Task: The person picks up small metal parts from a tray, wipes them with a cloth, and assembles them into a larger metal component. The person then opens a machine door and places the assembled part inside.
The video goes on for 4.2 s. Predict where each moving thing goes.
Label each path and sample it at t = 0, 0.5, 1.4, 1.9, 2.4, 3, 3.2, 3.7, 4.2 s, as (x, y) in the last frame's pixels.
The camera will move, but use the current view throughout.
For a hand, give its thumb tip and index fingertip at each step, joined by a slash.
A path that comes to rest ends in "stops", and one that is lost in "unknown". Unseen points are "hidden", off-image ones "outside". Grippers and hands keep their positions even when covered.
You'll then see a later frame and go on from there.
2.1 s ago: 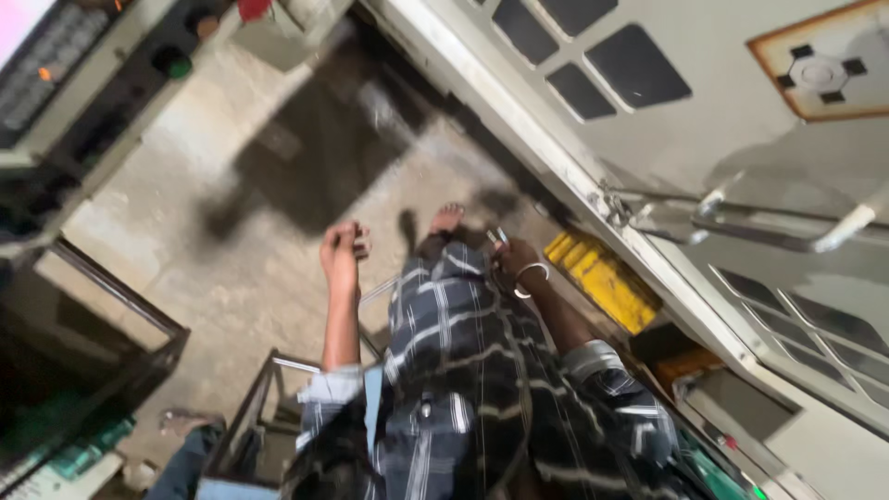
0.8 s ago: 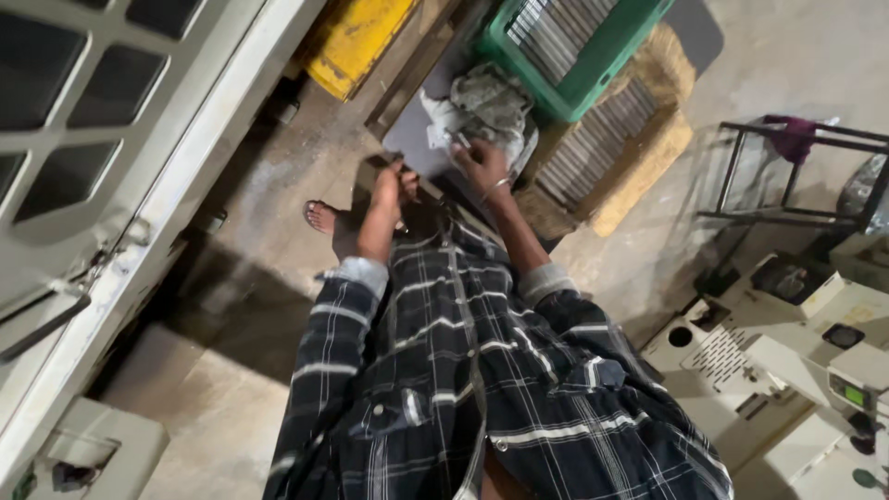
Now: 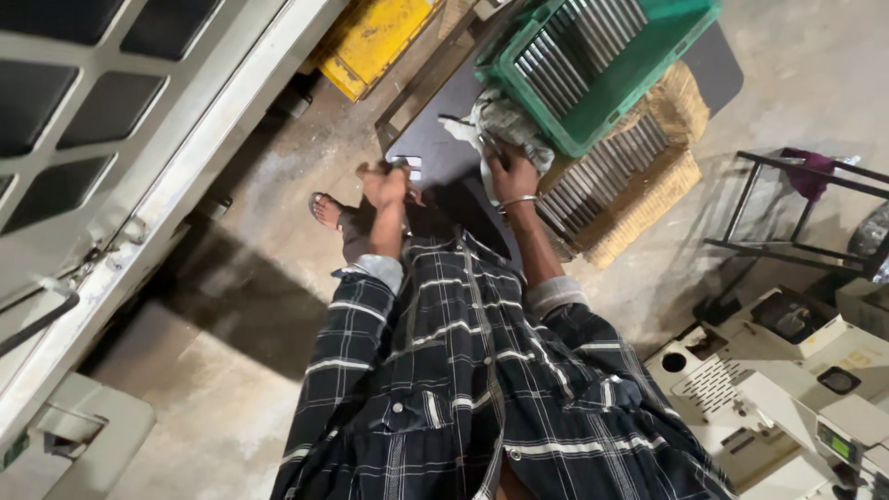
grey-white cloth rag: (500, 128) (491, 174) stops
small slotted metal gauge plate: (410, 168) (389, 213) (396, 217) (397, 225) (404, 224) (412, 221) (347, 202) (393, 206) (382, 206)
machined steel rods: hidden (429, 220) (409, 227) (409, 234) (420, 235) (428, 248) (455, 264) (411, 219) (414, 230)
left hand: (404, 163)/(365, 159) (386, 178)/(390, 209) (396, 190)/(397, 191) (399, 200)/(400, 191) (412, 205)/(415, 198) (397, 188)/(388, 179) (339, 167)/(336, 161) (400, 174)/(408, 172) (388, 175)/(385, 166)
right hand: (485, 152)/(496, 143) (424, 217)/(428, 228) (398, 238)/(410, 230) (397, 241)/(413, 232) (402, 253)/(407, 235) (401, 264)/(436, 255) (421, 279)/(459, 268) (403, 231)/(405, 233) (397, 241)/(411, 236)

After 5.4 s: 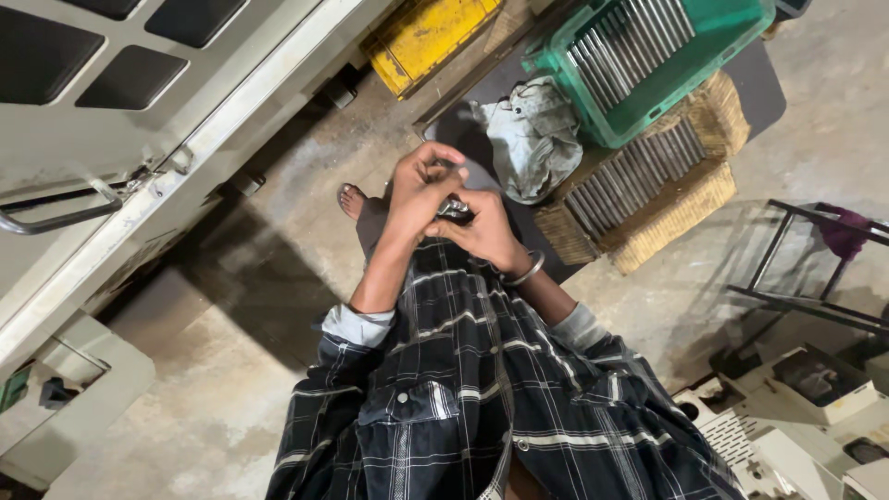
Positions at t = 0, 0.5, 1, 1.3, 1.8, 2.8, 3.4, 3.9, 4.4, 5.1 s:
small slotted metal gauge plate: hidden (387, 176) (440, 194) (446, 199) (443, 203) (403, 197) (394, 190) (436, 191) (441, 159) (465, 140)
machined steel rods: (454, 210) (482, 193) (449, 193) (449, 197) (447, 206) (434, 194) (444, 205) (443, 196) (614, 97) (591, 52)
left hand: (462, 173)/(456, 161) (381, 139)/(376, 125) (442, 154)/(444, 147) (444, 172)/(447, 153) (442, 177)/(442, 158) (419, 150)/(422, 147) (407, 150)/(408, 143) (435, 164)/(432, 154) (419, 164)/(422, 155) (449, 166)/(441, 158)
right hand: (425, 228)/(437, 208) (451, 214)/(472, 206) (437, 199)/(437, 205) (440, 203)/(442, 202) (418, 226)/(437, 207) (420, 201)/(415, 203) (434, 212)/(438, 210) (432, 204)/(432, 208) (614, 80)/(620, 63) (596, 70)/(598, 50)

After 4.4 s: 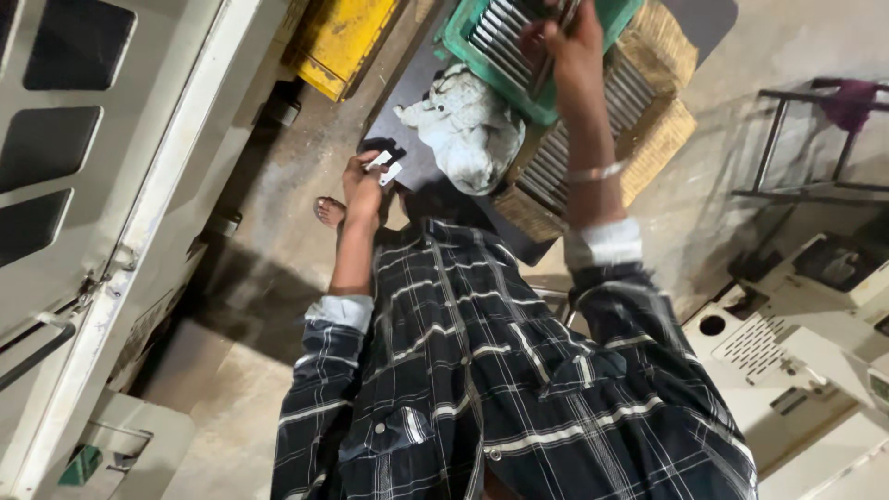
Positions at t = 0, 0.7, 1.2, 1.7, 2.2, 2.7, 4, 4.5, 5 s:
grey-white cloth rag: (467, 128) (467, 128) (453, 113) (460, 109) (422, 142) (371, 182) (237, 161) (484, 164) (478, 108)
small slotted metal gauge plate: (383, 168) (403, 143) (415, 138) (430, 133) stops
machined steel rods: (554, 44) outside hidden hidden hidden hidden hidden hidden hidden
left hand: (379, 165)/(378, 155) (410, 158)/(401, 151) (416, 155)/(402, 148) (409, 163)/(398, 145) (442, 202)/(445, 162) (374, 164)/(385, 119) (362, 143)/(367, 124) (457, 181)/(458, 162) (423, 162)/(426, 156)
right hand: (549, 26)/(552, 4) (542, 6)/outside (461, 129)/(456, 102) (460, 116)/(458, 100) (424, 147)/(425, 105) (381, 186)/(345, 112) (454, 151)/(440, 162) (486, 150)/(461, 141) (472, 140)/(484, 97)

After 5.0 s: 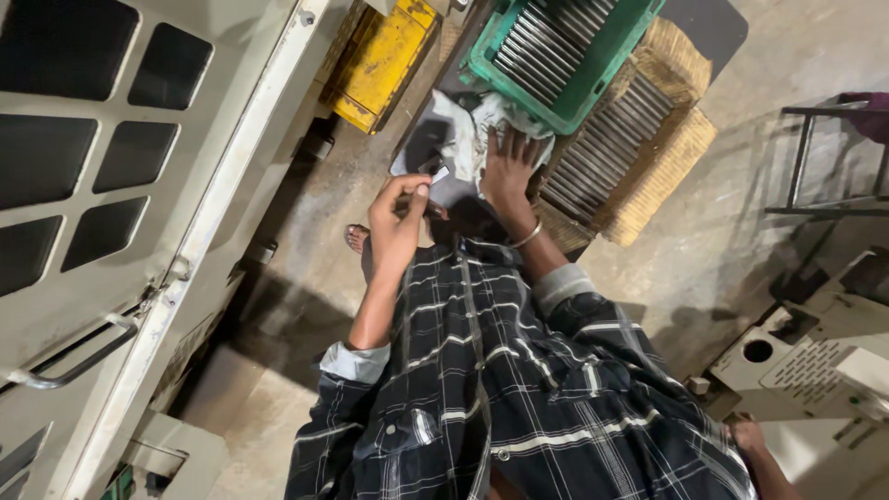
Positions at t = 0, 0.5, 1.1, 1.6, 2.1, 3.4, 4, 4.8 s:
grey-white cloth rag: (483, 133) (494, 142) (501, 141) (480, 165) (446, 198) (492, 105) (514, 33) (514, 33)
left hand: (424, 190)/(428, 185) (439, 196)/(439, 189) (428, 199)/(429, 194) (435, 194)/(421, 173) (449, 211)/(448, 180) (407, 181)/(415, 176) (438, 179)/(444, 179) (411, 210)/(412, 206)
right hand: (483, 164)/(492, 122) (442, 202)/(438, 166) (503, 186)/(506, 180) (482, 187)/(498, 175) (452, 192)/(452, 177) (489, 157)/(510, 84) (580, 157)/(618, 127) (586, 145)/(600, 138)

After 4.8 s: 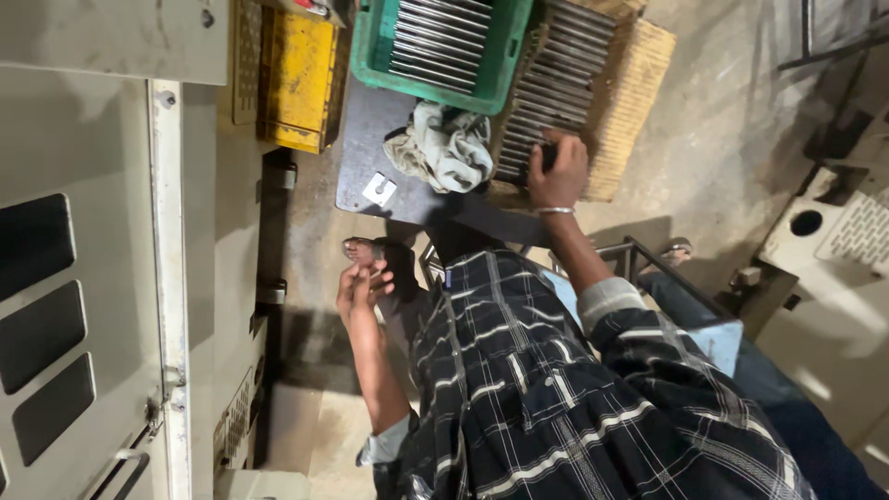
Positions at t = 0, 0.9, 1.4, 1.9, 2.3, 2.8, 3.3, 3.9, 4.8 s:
left hand: (363, 271)/(366, 262) (400, 233)/(407, 225) (502, 169)/(491, 143) (492, 164)/(486, 139) stops
right hand: (537, 146)/(549, 135) (490, 113)/(503, 99) (511, 51)/(515, 17) (503, 38)/(510, 8) (495, 41)/(510, 8) (512, 23)/outside (518, 10)/outside (519, 10)/outside (512, 5)/outside

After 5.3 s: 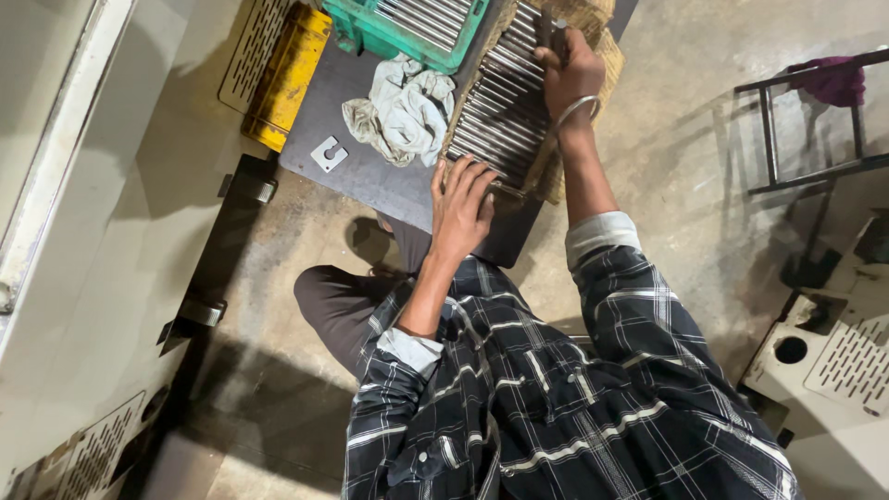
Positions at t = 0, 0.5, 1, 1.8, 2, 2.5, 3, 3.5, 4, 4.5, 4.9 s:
pair of plain steel rods: (551, 36) (545, 42) (547, 32) (549, 30) (536, 62) (399, 142) (378, 169) (403, 190) stops
left hand: (489, 198)/(493, 173) (490, 200)/(495, 174) (489, 198)/(493, 173) (487, 196)/(491, 172) (488, 199)/(491, 169) (390, 207)/(386, 196) (378, 225)/(380, 217) (382, 223)/(377, 209) (394, 210)/(381, 190) stops
right hand: (540, 48)/(559, 47) (533, 44)/(542, 36) (531, 37)/(550, 35) (530, 39)/(550, 20) (534, 49)/(544, 38) (398, 131)/(388, 131) (369, 175)/(368, 159) (390, 196)/(392, 185) (400, 198)/(396, 183) stops

